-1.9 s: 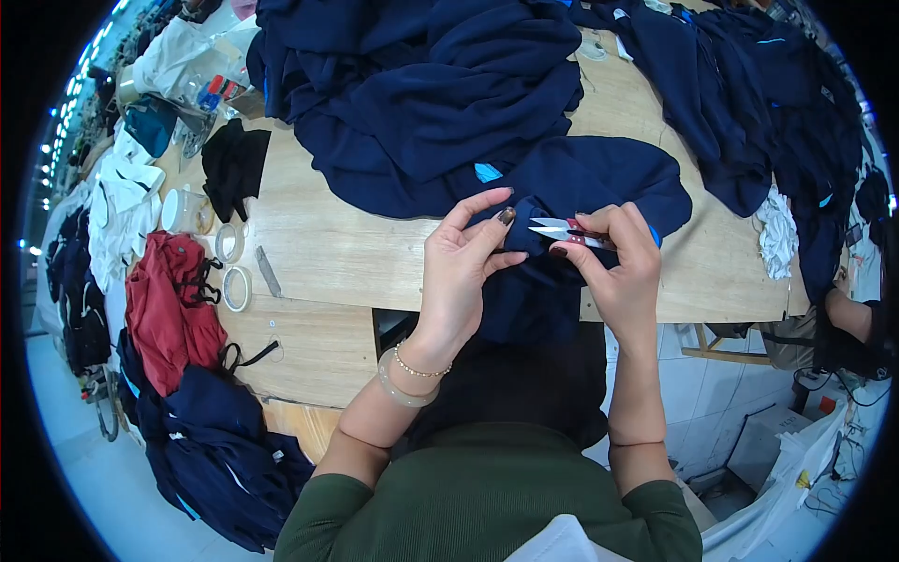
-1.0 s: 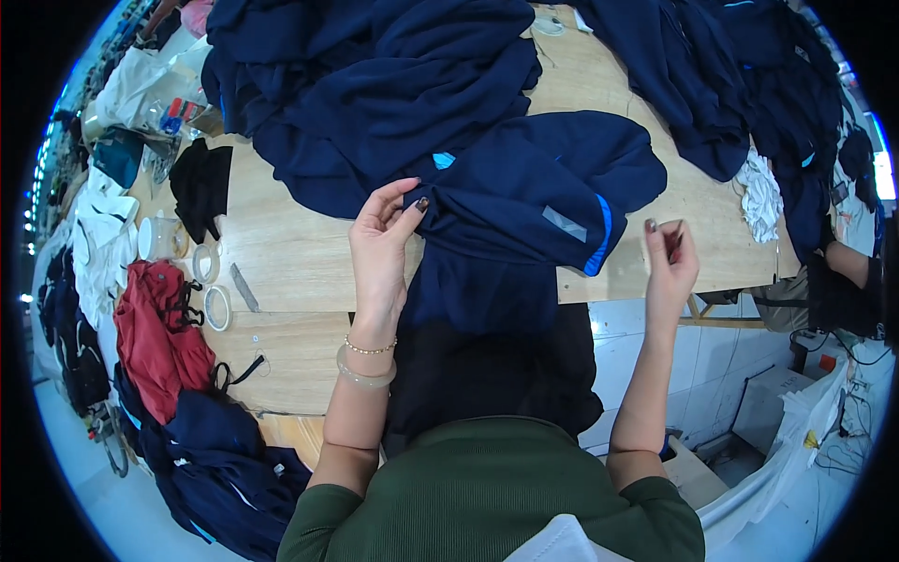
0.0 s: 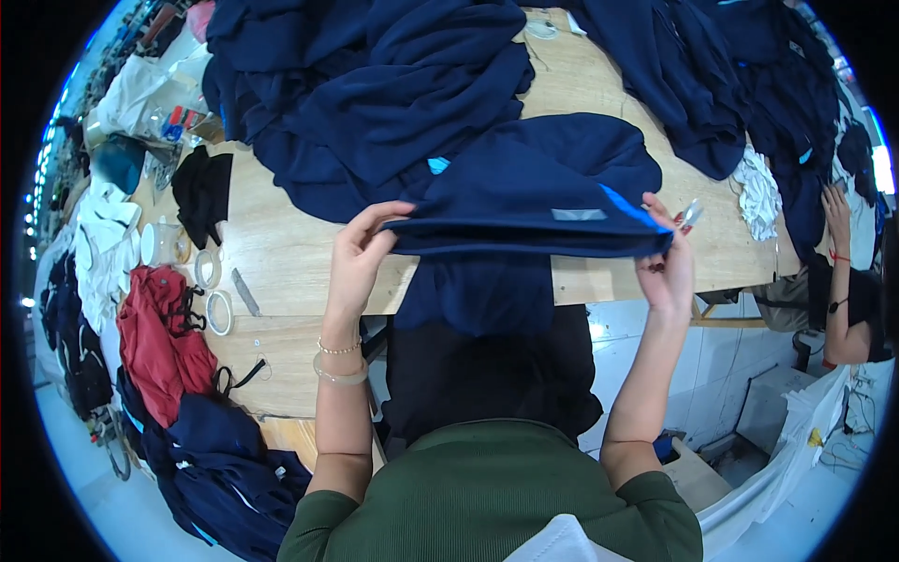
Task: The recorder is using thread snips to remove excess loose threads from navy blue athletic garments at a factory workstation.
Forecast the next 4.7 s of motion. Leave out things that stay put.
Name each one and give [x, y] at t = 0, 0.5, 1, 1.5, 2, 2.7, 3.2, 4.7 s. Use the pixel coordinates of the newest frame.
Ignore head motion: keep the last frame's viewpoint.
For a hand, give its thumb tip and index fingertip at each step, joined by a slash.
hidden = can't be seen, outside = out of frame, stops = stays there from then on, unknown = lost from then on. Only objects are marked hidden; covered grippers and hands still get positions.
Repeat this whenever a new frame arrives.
navy track pants with blue stripe: [513, 204] [479, 182] [475, 188] [513, 224] [501, 193] [496, 208] [488, 213] [474, 195]
red-handled thread snips: [684, 222] [693, 96] [785, 158] [861, 248] [720, 169] [669, 233] [720, 190] [644, 191]
left hand: [390, 235]/[399, 208] [317, 167]/[318, 159] [290, 193]/[298, 199] [105, 165]/[115, 155] [351, 34]/[327, 13] [337, 290]/[333, 284] [183, 214]/[177, 209] [577, 218]/[575, 222]
right hand: [656, 215]/[648, 201] [664, 81]/[645, 52] [594, 217]/[602, 199] [832, 211]/[835, 205] [699, 160]/[694, 168] [653, 230]/[649, 230] [700, 178]/[702, 176] [628, 194]/[627, 188]

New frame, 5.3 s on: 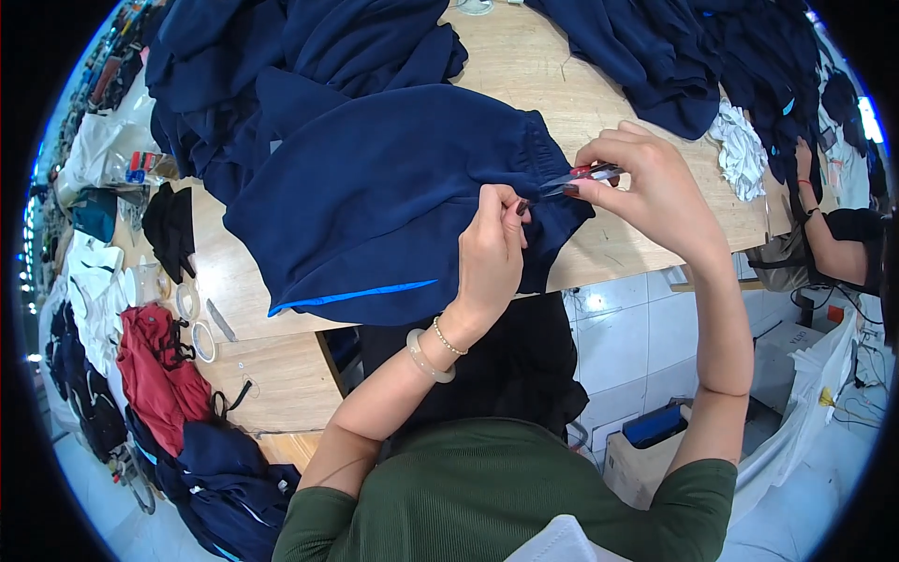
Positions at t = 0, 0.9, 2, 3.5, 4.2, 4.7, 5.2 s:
navy track pants with blue stripe: [393, 197] [387, 198] [413, 197] stops
red-handled thread snips: [579, 176] [573, 180] [621, 202] [601, 234] [615, 217] [590, 254] [578, 248]
left hand: [515, 203]/[516, 208] [521, 192]/[516, 198] [521, 240]/[526, 228] [546, 211]/[548, 207] [545, 227]/[542, 207] [546, 241]/[545, 205] [542, 242]/[538, 204]
right hand: [580, 186]/[591, 172] [566, 192]/[581, 179] [587, 203]/[585, 200] [594, 242]/[613, 238] [602, 226]/[619, 221] [577, 261]/[596, 261] [563, 257]/[584, 257]

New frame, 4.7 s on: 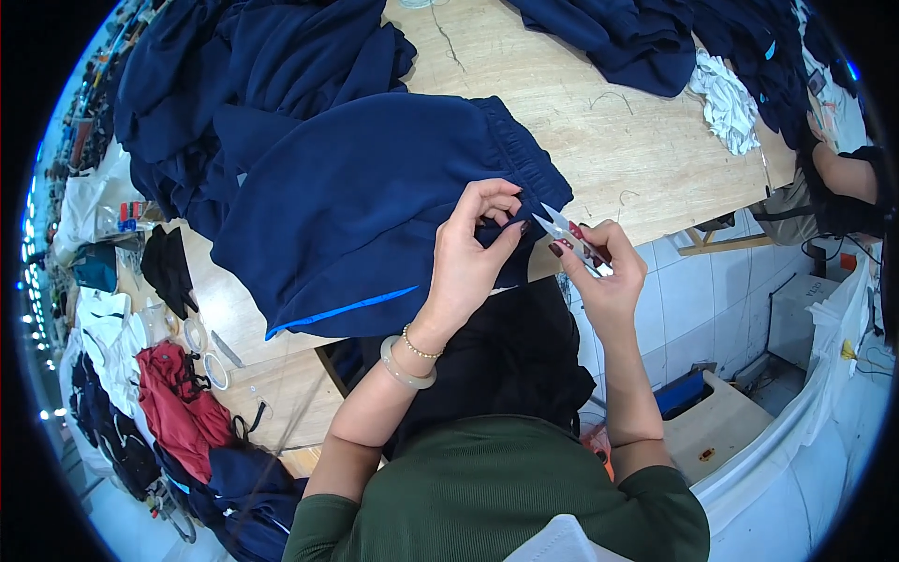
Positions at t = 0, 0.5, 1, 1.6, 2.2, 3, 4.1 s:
right hand: [558, 245]/[578, 242] [542, 242]/[564, 239] [544, 232]/[569, 230] [545, 244]/[568, 241] [544, 243]/[564, 239] [541, 247]/[565, 243] [555, 238]/[573, 236]

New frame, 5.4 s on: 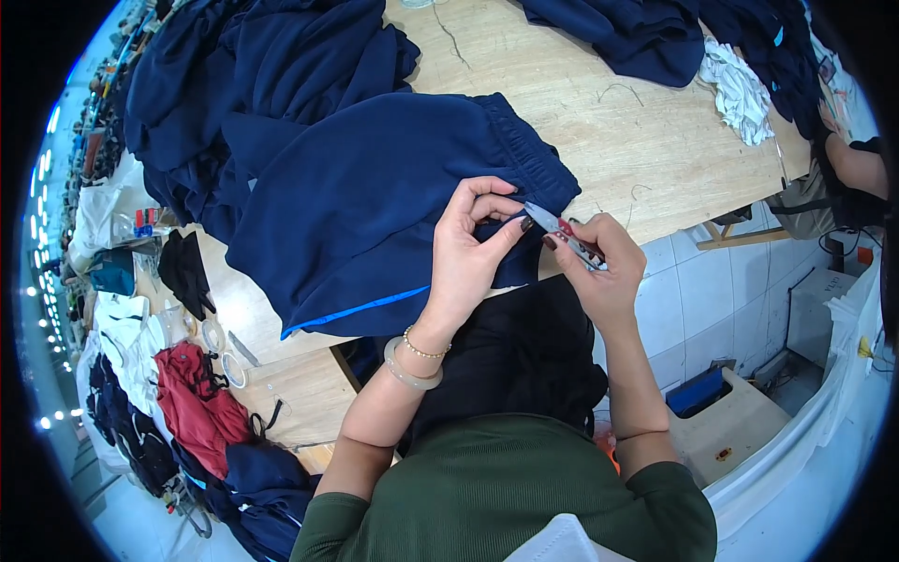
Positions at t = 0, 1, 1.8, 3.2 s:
red-handled thread snips: [563, 232] [579, 201] [560, 214] [578, 200]
right hand: [550, 243]/[571, 238] [558, 203]/[555, 183] [552, 210]/[547, 194] [569, 204]/[583, 196]

